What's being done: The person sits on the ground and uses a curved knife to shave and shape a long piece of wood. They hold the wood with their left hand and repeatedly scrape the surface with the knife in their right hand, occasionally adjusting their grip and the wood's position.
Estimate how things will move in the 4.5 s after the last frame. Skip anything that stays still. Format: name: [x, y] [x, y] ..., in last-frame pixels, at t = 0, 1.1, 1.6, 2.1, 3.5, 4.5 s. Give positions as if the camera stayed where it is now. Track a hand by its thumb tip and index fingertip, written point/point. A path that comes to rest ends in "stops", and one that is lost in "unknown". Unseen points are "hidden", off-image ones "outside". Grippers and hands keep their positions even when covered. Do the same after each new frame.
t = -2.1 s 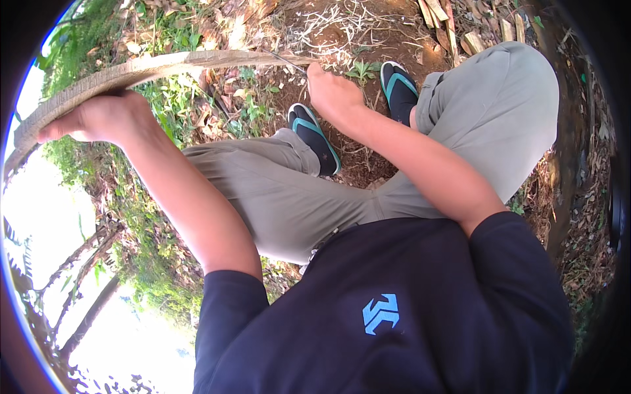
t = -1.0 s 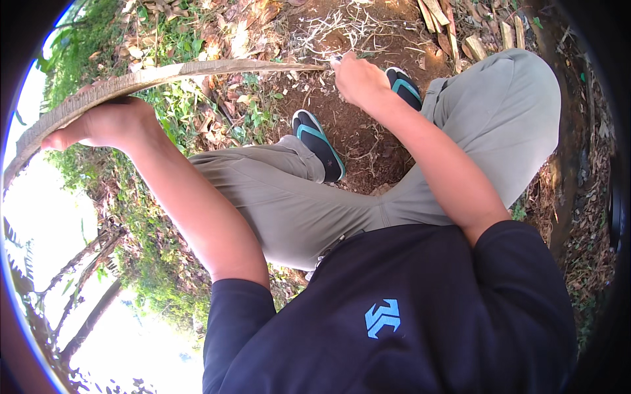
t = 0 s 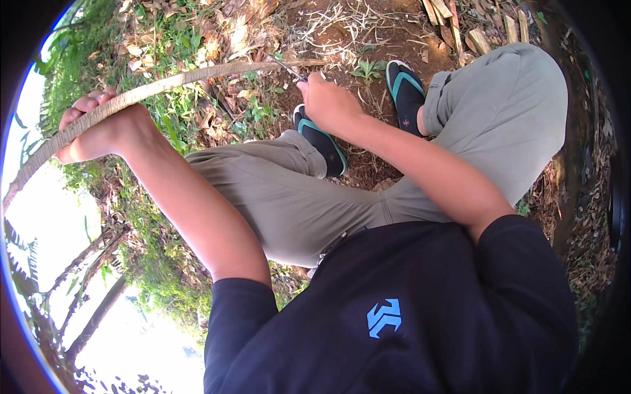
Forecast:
curved knife: [291, 71] [294, 61] [290, 72] [291, 86] [294, 77] [311, 84]
left hand: [61, 147]/[79, 120] [65, 140]/[81, 121] [59, 138]/[81, 120] [55, 120]/[80, 119] [56, 148]/[80, 120] [57, 139]/[81, 116]
right hand: [303, 85]/[318, 90] [308, 68]/[315, 82] [309, 76]/[318, 90] [310, 103]/[316, 111] [308, 94]/[318, 101] [327, 97]/[339, 104]

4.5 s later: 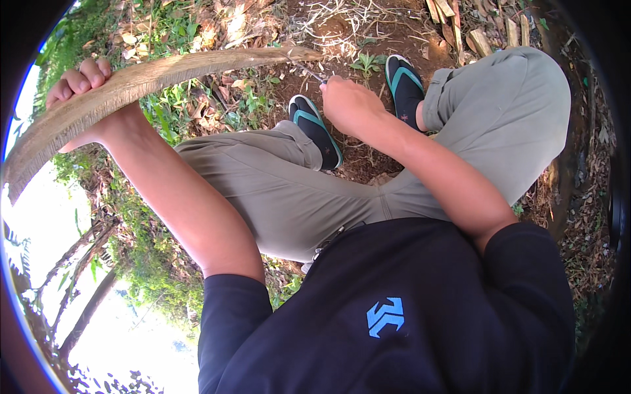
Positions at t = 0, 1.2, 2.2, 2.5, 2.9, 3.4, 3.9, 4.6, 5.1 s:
curved knife: [312, 73] [317, 42] [319, 70] [318, 69] [296, 65] [329, 53] [306, 54] [313, 65] [300, 66]
left hand: [45, 124]/[70, 99] [45, 129]/[70, 103] [46, 135]/[70, 103] [46, 136]/[71, 103] [46, 131]/[71, 102] [43, 115]/[72, 89] [48, 123]/[71, 98] [48, 142]/[73, 104] [47, 137]/[72, 102]
right hand: [328, 87]/[339, 95] [340, 60]/[354, 59] [321, 78]/[340, 81] [320, 79]/[338, 82] [322, 93]/[324, 88] [338, 63]/[347, 64] [334, 71]/[341, 61] [330, 79]/[334, 79] [321, 81]/[326, 77]

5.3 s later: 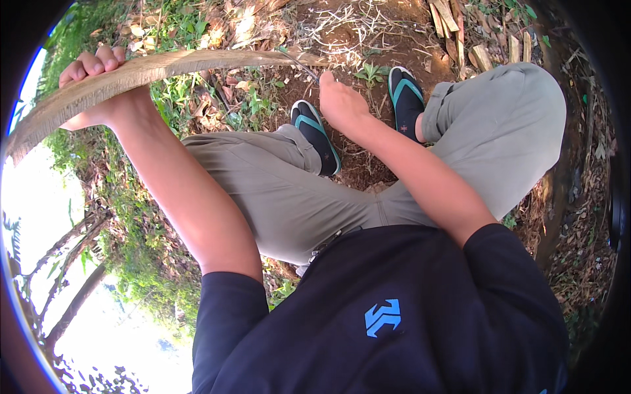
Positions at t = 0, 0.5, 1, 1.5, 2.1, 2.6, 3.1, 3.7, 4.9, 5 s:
long wooden plank: [146, 70] [151, 73] [148, 71] [152, 69] [148, 70] [151, 71] [151, 70] [151, 73] [161, 66] [160, 66]
curved knife: [306, 69] [341, 68] [306, 71] [307, 70] [320, 67] [314, 72] [305, 69] [333, 76] [308, 61] [320, 66]
left hand: [55, 107]/[84, 84] [54, 91]/[88, 80] [55, 111]/[85, 81] [50, 117]/[87, 81] [56, 108]/[85, 81] [53, 99]/[84, 80] [43, 116]/[77, 80] [59, 89]/[84, 81] [64, 68]/[85, 70] [67, 71]/[88, 70]
right hand: [329, 91]/[330, 89] [353, 88]/[357, 81] [331, 97]/[334, 94] [328, 89]/[330, 89] [338, 92]/[343, 81] [340, 104]/[342, 95] [324, 92]/[329, 85] [347, 96]/[351, 86] [321, 89]/[327, 83] [329, 89]/[335, 82]

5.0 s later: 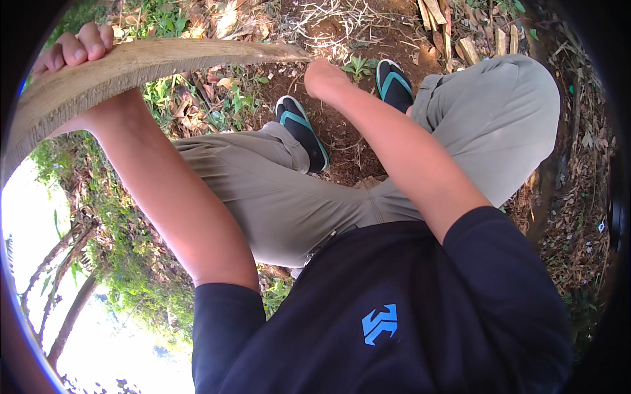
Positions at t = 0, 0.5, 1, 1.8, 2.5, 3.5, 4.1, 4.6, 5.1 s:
long wooden plank: [138, 63] [134, 69] [142, 65] [136, 70] [131, 75] [131, 77] [132, 77] [132, 81] [126, 76]
curved knife: [306, 59] [310, 73] [308, 64] [316, 70] [317, 71] [324, 63] [297, 70] [301, 60] [297, 66]
right hand: [315, 83]/[321, 76] [328, 100]/[332, 99] [318, 96]/[318, 90] [330, 93]/[333, 85] [327, 93]/[334, 80] [336, 90]/[338, 84] [327, 112]/[325, 97] [322, 87]/[324, 81] [325, 91]/[325, 87]

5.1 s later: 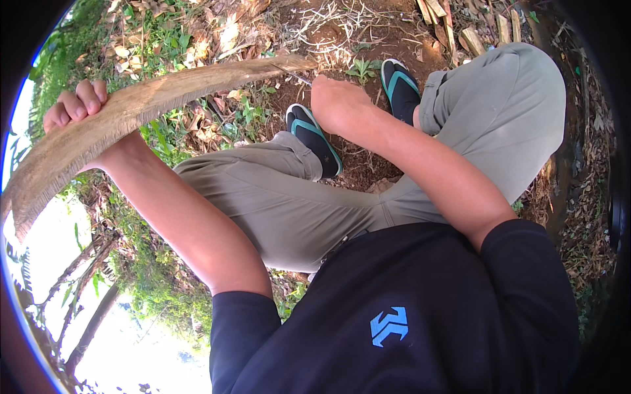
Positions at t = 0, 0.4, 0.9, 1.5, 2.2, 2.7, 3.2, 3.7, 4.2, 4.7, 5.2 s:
long wooden plank: [133, 107] [132, 107] [130, 113] [135, 104] [134, 106] [149, 97] [140, 101] [137, 104] [143, 99] [138, 102] [137, 104]
curved knife: [299, 78] [297, 74] [316, 74] [298, 76] [303, 79] [324, 65] [306, 90] [302, 78] [288, 70] [315, 73] [301, 74]
left hand: [46, 124]/[68, 125] [47, 119]/[63, 125] [52, 127]/[69, 130] [51, 113]/[66, 119] [49, 114]/[67, 119] [46, 105]/[66, 104] [54, 102]/[70, 110] [52, 107]/[67, 116] [49, 112]/[62, 122] stops
right hand: [329, 100]/[329, 95] [329, 110]/[328, 105] [332, 98]/[335, 92] [321, 114]/[324, 107] [335, 109]/[334, 96] [336, 87]/[340, 78] [335, 118]/[335, 109] [335, 109]/[334, 99] [310, 101]/[313, 94] [326, 102]/[330, 95] [334, 107]/[332, 106]

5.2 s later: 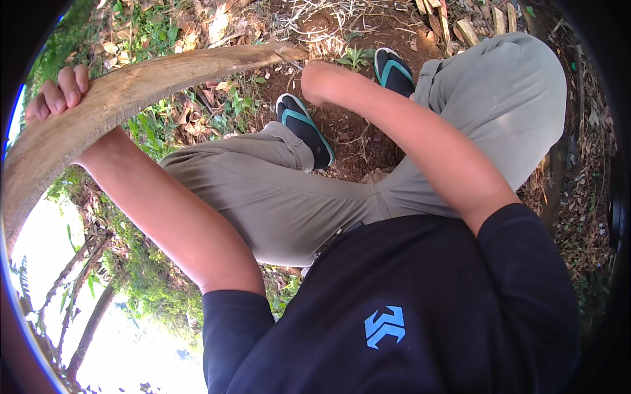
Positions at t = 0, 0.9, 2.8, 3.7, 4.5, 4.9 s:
long wooden plank: [120, 96] [122, 95] [127, 92] [135, 85] [143, 79] [150, 84]
curved knife: [292, 63] [297, 64] [307, 70] [308, 67] [299, 72] [300, 68]
right hand: [326, 96]/[324, 95] [328, 94]/[327, 79] [317, 96]/[325, 87] [318, 97]/[323, 88] [312, 93]/[315, 96] [307, 87]/[310, 84]

